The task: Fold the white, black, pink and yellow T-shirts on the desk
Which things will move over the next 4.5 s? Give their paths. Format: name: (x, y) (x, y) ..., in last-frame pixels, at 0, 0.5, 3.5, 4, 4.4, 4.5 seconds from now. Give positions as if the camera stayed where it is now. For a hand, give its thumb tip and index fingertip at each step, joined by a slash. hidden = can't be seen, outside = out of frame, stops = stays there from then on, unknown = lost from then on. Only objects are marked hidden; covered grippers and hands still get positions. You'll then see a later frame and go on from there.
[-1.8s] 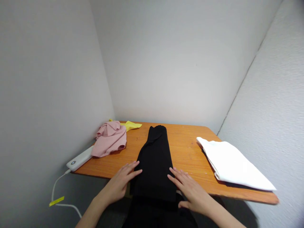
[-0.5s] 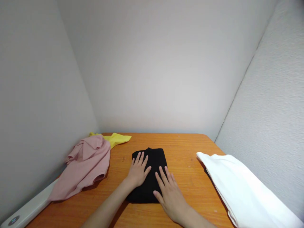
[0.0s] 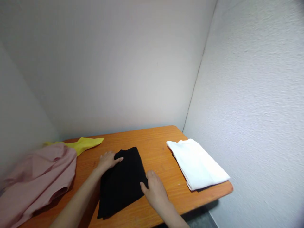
black T-shirt: (123, 182) (193, 153) hidden (209, 159) stops
pink T-shirt: (38, 181) (38, 181) hidden hidden hidden (125, 183)
yellow T-shirt: (82, 144) (82, 144) (82, 144) (61, 152) (55, 157) (55, 157)
left hand: (123, 158)/(117, 158) (183, 126)/(173, 125) (89, 160)/(93, 154) (68, 157)/(66, 154) (94, 144)/(97, 143) (111, 146)/(119, 146)
right hand: (142, 183)/(146, 181) (226, 159)/(234, 154) unknown

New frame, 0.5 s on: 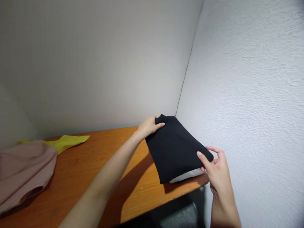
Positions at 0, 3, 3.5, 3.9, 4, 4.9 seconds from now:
black T-shirt: (177, 149) hidden (194, 155) stops
pink T-shirt: (24, 174) hidden hidden hidden (101, 179) outside
yellow T-shirt: (64, 142) (64, 142) (38, 151) (31, 156) stops
left hand: (164, 123)/(157, 122) (65, 157)/(71, 151) (45, 155)/(44, 153) (72, 141)/(77, 140) (88, 143)/(98, 143) outside/(13, 171)

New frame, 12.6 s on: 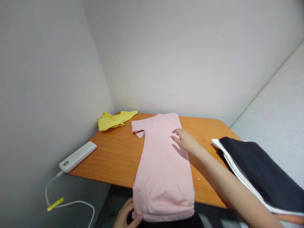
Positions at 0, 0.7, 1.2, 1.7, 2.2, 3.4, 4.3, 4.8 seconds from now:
pink T-shirt: (164, 165) (168, 174) (173, 185) (169, 159) (165, 141) (164, 137) stops
left hand: (144, 213)/(144, 205) (143, 224)/(148, 215) (141, 223)/(145, 209) (140, 171)/(138, 177) (141, 121)/(140, 120) (138, 120)/(137, 119) unknown
right hand: (172, 137)/(173, 134) outside/(200, 224) outside (188, 168)/(188, 170) (160, 117)/(159, 116) (153, 124)/(157, 118) (151, 127)/(151, 119) (152, 124)/(155, 118)

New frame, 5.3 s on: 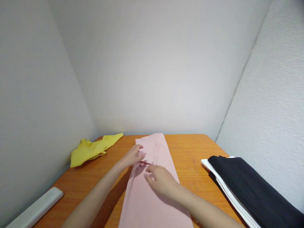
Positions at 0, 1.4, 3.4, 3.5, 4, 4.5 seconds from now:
pink T-shirt: (154, 184) (153, 184) outside (173, 223) (166, 183) (174, 205)
left hand: (144, 155)/(145, 148) (144, 174)/(146, 162) (124, 217)/(127, 211) (133, 181)/(135, 179) (162, 179)/(160, 164) (161, 187)/(158, 177)
right hand: (147, 174)/(147, 171) (154, 171)/(156, 157) (227, 213)/(215, 204) (206, 175)/(199, 172) (169, 179)/(172, 164) (186, 212)/(185, 189)

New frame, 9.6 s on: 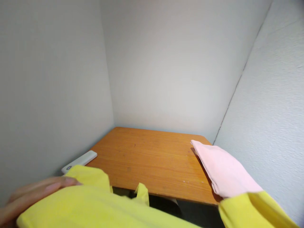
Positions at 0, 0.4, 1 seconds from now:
yellow T-shirt: (152, 161) (160, 160) (150, 166)

